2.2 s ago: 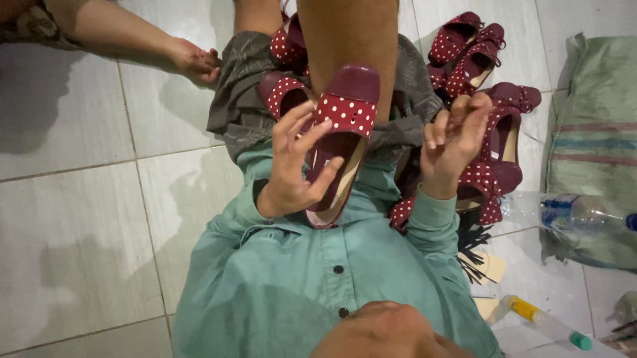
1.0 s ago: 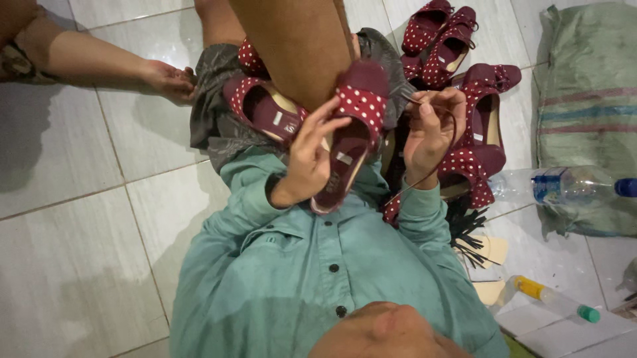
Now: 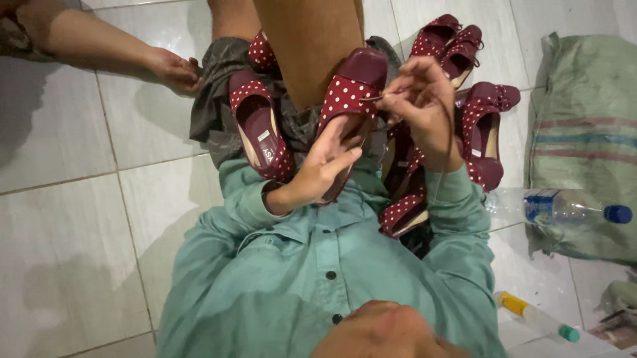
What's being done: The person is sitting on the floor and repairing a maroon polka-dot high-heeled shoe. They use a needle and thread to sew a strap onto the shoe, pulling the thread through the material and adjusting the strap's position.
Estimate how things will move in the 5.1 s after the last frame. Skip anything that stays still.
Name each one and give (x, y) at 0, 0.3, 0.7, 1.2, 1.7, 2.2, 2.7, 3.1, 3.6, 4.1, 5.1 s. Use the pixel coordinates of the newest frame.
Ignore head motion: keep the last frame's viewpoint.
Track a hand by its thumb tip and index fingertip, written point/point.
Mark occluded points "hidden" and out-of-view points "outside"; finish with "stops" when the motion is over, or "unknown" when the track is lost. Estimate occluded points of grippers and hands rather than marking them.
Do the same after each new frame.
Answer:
thin maroon strap: (438, 103) (392, 104) (389, 102) (370, 102) (367, 106) (388, 76) (426, 68) (431, 69) (433, 52) (422, 73) (411, 36)
left hand: (356, 151)/(352, 113) (371, 182)/(371, 154) (383, 178)/(379, 146) (372, 153)/(371, 136) (363, 158)/(372, 156) (372, 136)/(367, 121) (367, 143)/(366, 119) (349, 131)/(350, 98) (346, 115)/(355, 100) (345, 117)/(351, 102) (337, 107)/(352, 105)
right hand: (387, 93)/(401, 70) (388, 83)/(404, 81) (385, 52)/(392, 56) (381, 57)/(376, 43) (387, 54)/(398, 41) (374, 155)/(376, 143) (384, 91)/(386, 90) (375, 77)/(383, 72) (367, 86)/(377, 77) (361, 88)/(368, 85) (360, 77)/(374, 60)

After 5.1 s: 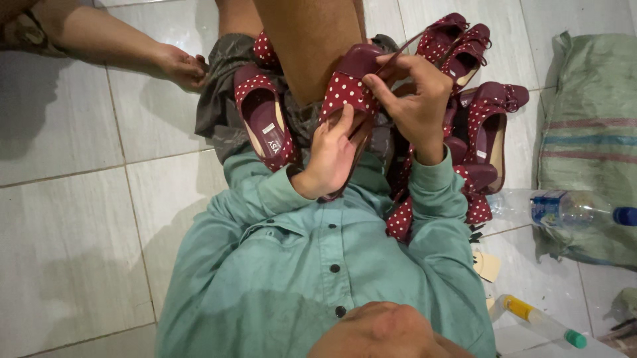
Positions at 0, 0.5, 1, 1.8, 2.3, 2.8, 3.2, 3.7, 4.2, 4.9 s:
maroon polka-dot shoe: (347, 115) (352, 117) (348, 116) (352, 116) (331, 135) (349, 135) (347, 142) (340, 152) (339, 144) (348, 133)
thin maroon strap: (421, 34) (429, 32) (383, 23) (389, 35) (368, 24) (377, 19) outside (448, 58) (444, 78) (436, 112)
left hand: (344, 105)/(359, 103) (352, 105)/(368, 93) (348, 106)/(365, 100) (354, 107)/(367, 97) (340, 137)/(355, 110) (379, 102)/(382, 94) (386, 116)/(397, 106) (361, 120)/(379, 122) (370, 104)/(372, 96) (354, 86)/(361, 79)
right hand: (368, 75)/(383, 59) (372, 76)/(388, 56) (363, 105)/(370, 96) (369, 107)/(375, 104) (371, 98)/(376, 98) (402, 39)/(388, 34) (422, 33)/(412, 38) (475, 54)/(455, 56) (548, 73)/(516, 75) (453, 160)/(443, 126)

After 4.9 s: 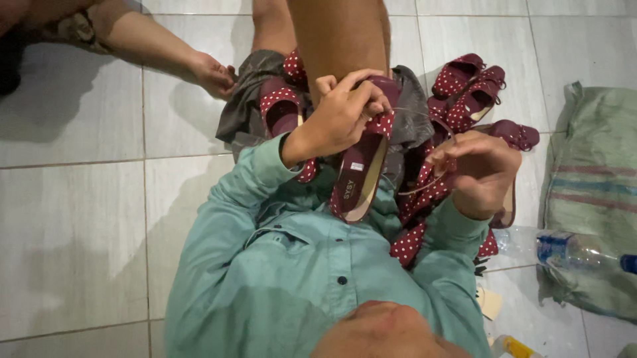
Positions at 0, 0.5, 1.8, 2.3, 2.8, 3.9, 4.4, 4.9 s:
thin maroon strap: (448, 137) (445, 154) (411, 141) (407, 137) (407, 133) (409, 136) (404, 124) (403, 161)
left hand: (374, 107)/(381, 102) (379, 115)/(377, 108) (386, 122)/(381, 114) (383, 123)/(378, 116) (381, 125)/(378, 114) (380, 124)/(379, 118) (376, 124)/(377, 118) (377, 124)/(375, 114)
right hand: (460, 182)/(453, 151) (438, 192)/(459, 169) (363, 155)/(378, 157) (363, 142)/(367, 141) (363, 144)/(366, 144) (361, 136)/(364, 139) (367, 131)/(400, 125) (379, 129)/(390, 116)

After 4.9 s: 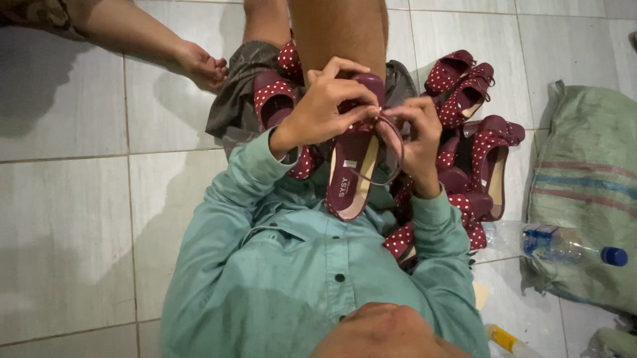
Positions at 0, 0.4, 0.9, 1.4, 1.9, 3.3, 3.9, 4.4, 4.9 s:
thin maroon strap: (400, 154) (410, 156) (424, 136) (401, 138) (399, 138) (400, 109) (379, 116) (384, 125) (379, 118)
left hand: (375, 116)/(373, 106) (378, 115)/(374, 105) (377, 115)/(374, 105) (376, 115)/(374, 106) (376, 117)/(373, 108) (369, 113)/(371, 105) (368, 113)/(366, 105) (364, 101)/(360, 93) (364, 100)/(359, 96)
right hand: (376, 122)/(387, 109) (409, 199)/(391, 186) (376, 154)/(380, 145) (355, 139)/(352, 135) (355, 130)/(353, 128) (364, 120)/(380, 104) (365, 117)/(373, 110) (423, 142)/(428, 151) (420, 122)/(433, 108)

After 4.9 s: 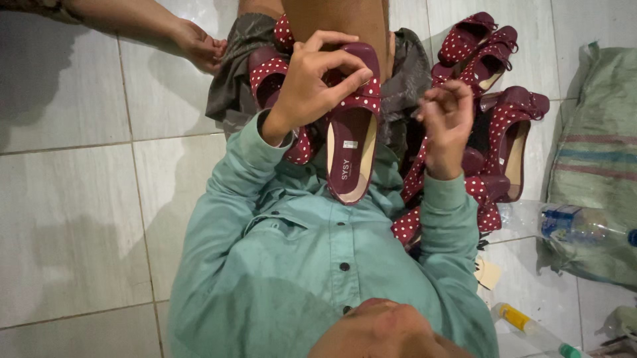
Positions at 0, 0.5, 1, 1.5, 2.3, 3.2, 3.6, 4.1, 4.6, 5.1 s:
thin maroon strap: (383, 98) (377, 93) (395, 88) (397, 89) (376, 95) (388, 98) (385, 88) (380, 86) (379, 88) (361, 82)
left hand: (367, 78)/(361, 74) (365, 80)/(360, 75) (364, 73)/(358, 67) (362, 64)/(355, 60) (354, 93)/(351, 79) (354, 84)/(346, 75) (352, 96)/(345, 84) (360, 92)/(353, 77) (358, 91)/(353, 83) (350, 92)/(356, 79)
right hand: (429, 101)/(443, 85) (376, 99)/(380, 87) (384, 115)/(389, 113) (385, 123)/(389, 122) (390, 108)/(391, 91) (367, 102)/(373, 90) (377, 91)/(375, 98) (382, 87)/(372, 78) (375, 90)/(373, 95) (409, 68)/(398, 64)

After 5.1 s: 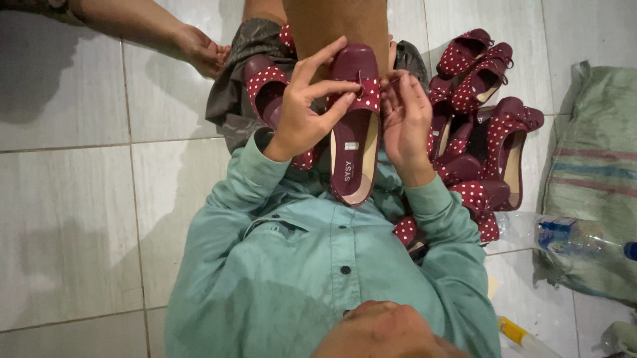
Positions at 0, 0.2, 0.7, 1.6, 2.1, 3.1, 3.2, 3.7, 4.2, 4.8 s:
left hand: (351, 99)/(357, 87) (352, 96)/(350, 87) (351, 100)/(349, 85) (353, 101)/(353, 83) (353, 101)/(353, 83) (343, 93)/(334, 86) (333, 92)/(331, 78) (318, 102)/(312, 94) (347, 99)/(353, 86) (355, 89)/(349, 85)
right hand: (408, 78)/(397, 73) (445, 69)/(435, 56) (446, 65)/(454, 44) (393, 120)/(391, 104) (393, 101)/(391, 89) (390, 93)/(390, 81) (395, 95)/(394, 83) (381, 101)/(390, 93) (368, 103)/(375, 98) (374, 97)/(382, 97)

